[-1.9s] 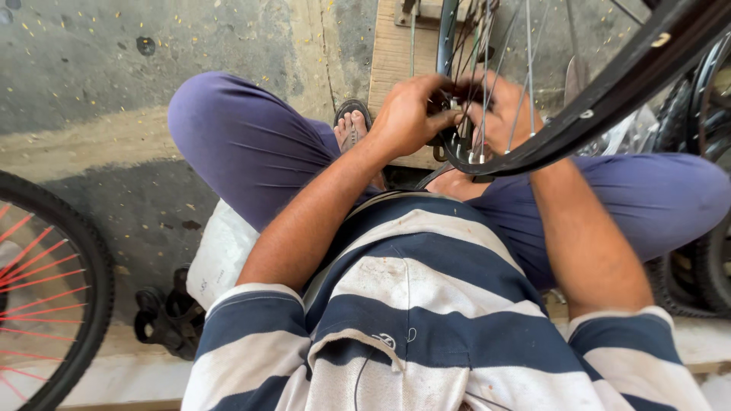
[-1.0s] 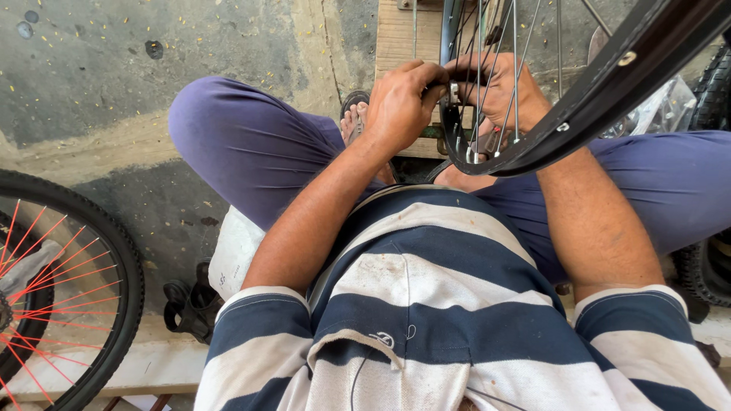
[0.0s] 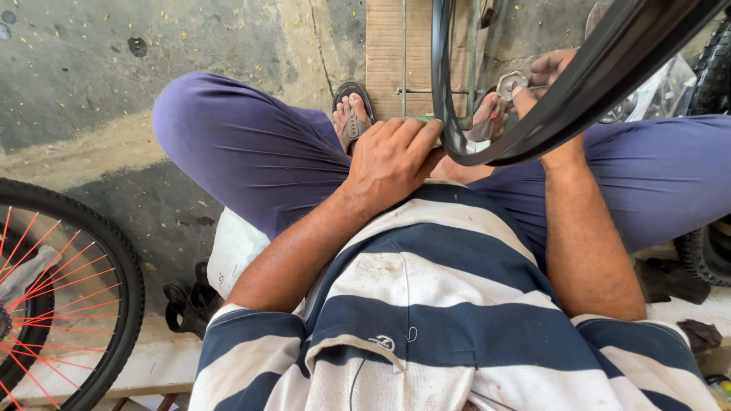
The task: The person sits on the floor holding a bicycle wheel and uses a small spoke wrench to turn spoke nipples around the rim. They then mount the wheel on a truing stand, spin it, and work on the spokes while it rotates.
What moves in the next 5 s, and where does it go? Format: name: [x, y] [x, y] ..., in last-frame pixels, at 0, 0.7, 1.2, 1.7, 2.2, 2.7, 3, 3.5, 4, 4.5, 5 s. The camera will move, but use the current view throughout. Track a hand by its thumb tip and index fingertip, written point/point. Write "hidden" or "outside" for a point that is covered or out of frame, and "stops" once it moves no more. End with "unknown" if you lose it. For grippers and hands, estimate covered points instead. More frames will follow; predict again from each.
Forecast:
black spoked bicycle wheel without tire: [543, 51] [537, 50] [537, 50] [537, 50] [553, 43] [598, 14] [605, 17] [604, 17] [600, 19] [566, 38] [547, 40]
small round metal spoke wrench: [512, 87] [500, 86] [499, 87] [500, 87] [509, 69] [481, 68] hidden hidden hidden [482, 64] [483, 59]
left hand: [441, 155]/[438, 126] [445, 152]/[445, 126] [445, 153]/[445, 127] [446, 153]/[446, 127] [453, 157]/[455, 131] [481, 25]/outside [490, 38]/outside [495, 38]/outside [494, 42]/outside [454, 25]/outside [524, 160]/[505, 119]
right hand: [519, 86]/[540, 65] [512, 92]/[502, 87] [509, 92]/[500, 85] [508, 89]/[501, 82] [513, 78]/[515, 51] [483, 67]/[473, 46] [475, 71]/[471, 59] [474, 85]/[468, 73] [449, 69]/[457, 62] [494, 66]/[483, 45] [485, 61]/[481, 40]

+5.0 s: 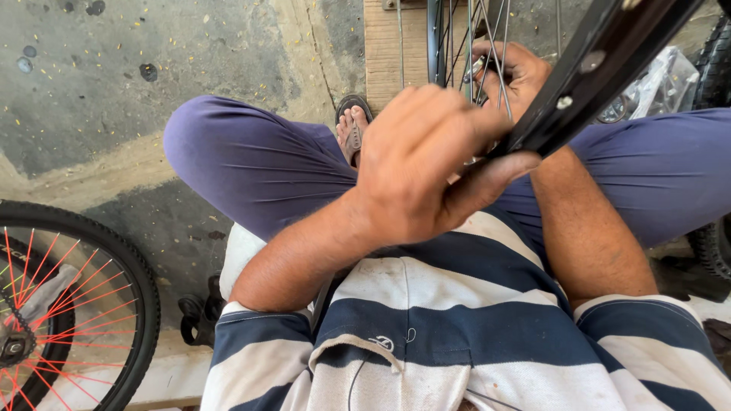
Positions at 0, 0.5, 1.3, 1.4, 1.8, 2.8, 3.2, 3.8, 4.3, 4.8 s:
black spoked bicycle wheel without tire: [537, 51] [533, 58] [523, 41] [523, 41] [523, 41] [523, 41] outside outside [524, 31] outside
left hand: [517, 169]/[495, 133] [430, 156]/[426, 131] [390, 98]/[390, 80] [391, 94]/[390, 76] [402, 75]/[399, 67] [395, 35]/[378, 39] outside [364, 42]/[375, 46] [381, 44]/[384, 49] [532, 145]/[474, 39]
right hand: [482, 70]/[477, 51] [489, 66]/[489, 45] [486, 63]/[487, 45] [476, 74]/[477, 60] [473, 50]/[473, 46] [481, 36]/[489, 4] outside unknown

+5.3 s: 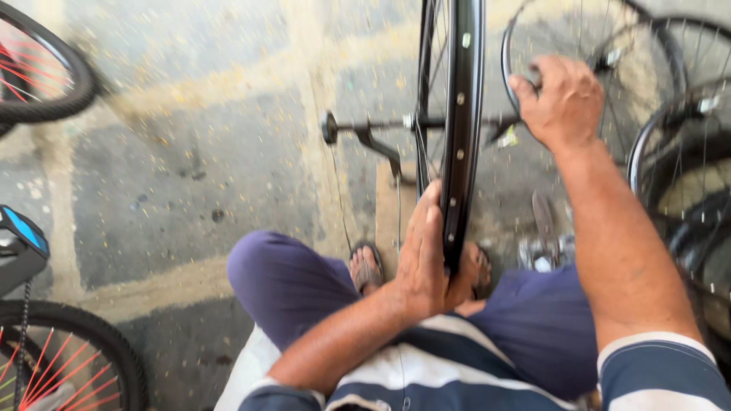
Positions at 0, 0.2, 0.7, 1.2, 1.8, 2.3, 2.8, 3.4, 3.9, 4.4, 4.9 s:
metal truing stand with wooden base: [405, 183] [400, 173] [396, 175] [386, 174] [372, 185] [375, 184] [405, 175] [426, 172] [427, 172] [481, 183] [566, 188]
left hand: [469, 247]/[434, 205] [421, 194]/[398, 152] [359, 99]/[348, 109] [368, 99]/[352, 101] [370, 91]/[355, 96] [373, 95]/[356, 103] [364, 104]/[347, 110] [361, 107]/[343, 111] [358, 109]/[340, 113] [355, 110]/[336, 112] [384, 75]/[390, 69]
right hand: [507, 93]/[525, 90] [507, 86]/[526, 86] [510, 96]/[529, 87] [517, 92]/[541, 78] [520, 71]/[530, 67] [521, 86]/[526, 64] [504, 103]/[530, 89] [509, 102]/[530, 97] [502, 105]/[523, 101] [532, 126]/[529, 120] [522, 128]/[517, 112]

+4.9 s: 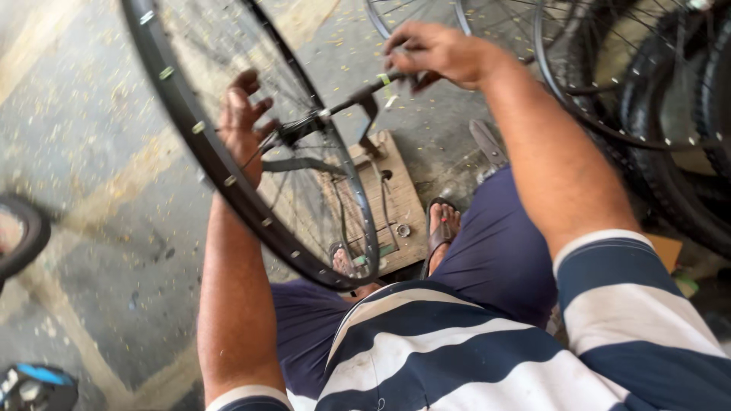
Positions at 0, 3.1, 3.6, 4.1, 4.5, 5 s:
black spoked bicycle wheel without tire: [268, 131] hidden hidden hidden hidden [615, 128]
small round metal spoke wrench: [403, 231] [403, 231] [403, 231] [403, 231] [403, 231] [442, 186]
metal truing stand with wooden base: [368, 166] [305, 168] [333, 197] [332, 197] [357, 206] [344, 169]
left hand: [232, 96]/[247, 82] [388, 242]/[380, 226] [360, 225]/[353, 218] [357, 240]/[358, 232] [368, 246]/[368, 217] [380, 251]/[382, 222]

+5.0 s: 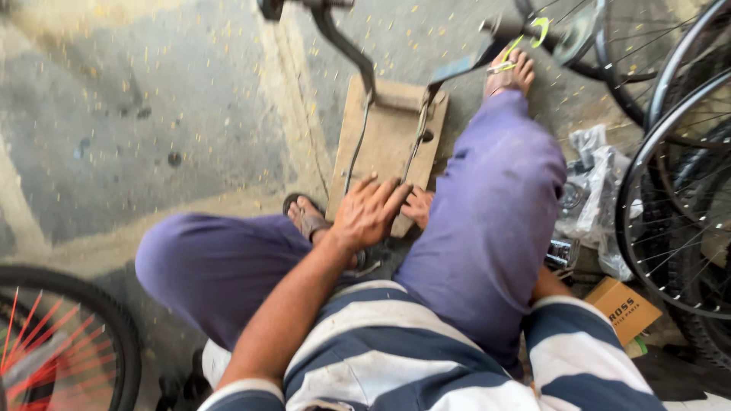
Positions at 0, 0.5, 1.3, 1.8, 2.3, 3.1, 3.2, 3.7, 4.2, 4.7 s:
small round metal spoke wrench: [472, 180] [583, 134] [508, 51] [500, 57] [492, 66] stops
metal truing stand with wooden base: [394, 108] [397, 108] [386, 112] [384, 112] [387, 116] [392, 110] [394, 108] [391, 116] [392, 101] [396, 87]
left hand: [392, 210]/[408, 182] [397, 202]/[410, 177] [404, 197]/[418, 172] [405, 200]/[418, 174] [403, 204]/[417, 179] [386, 223]/[401, 196] [386, 223]/[400, 197] [375, 219]/[383, 195] [339, 99]/[354, 82] outside
right hand: [428, 211]/[427, 201] [576, 141]/[597, 125] [496, 42]/outside [488, 58]/outside [540, 56]/[575, 18] [447, 76]/[455, 63] [453, 53]/[460, 42] [429, 163]/[432, 154] [456, 277]/[463, 264] [450, 328]/[458, 318]

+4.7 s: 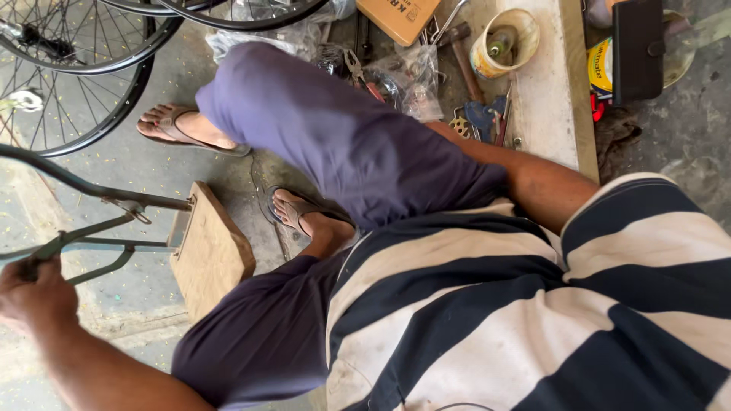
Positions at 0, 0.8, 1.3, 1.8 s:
metal truing stand with wooden base: [154, 234] [109, 263] [141, 253] [119, 252]
left hand: [55, 245]/[46, 246] outside [103, 308]/[111, 347] [156, 325]/[149, 334]
right hand: [393, 166]/[389, 154] outside [250, 15]/[246, 0] [69, 220]/[84, 203]

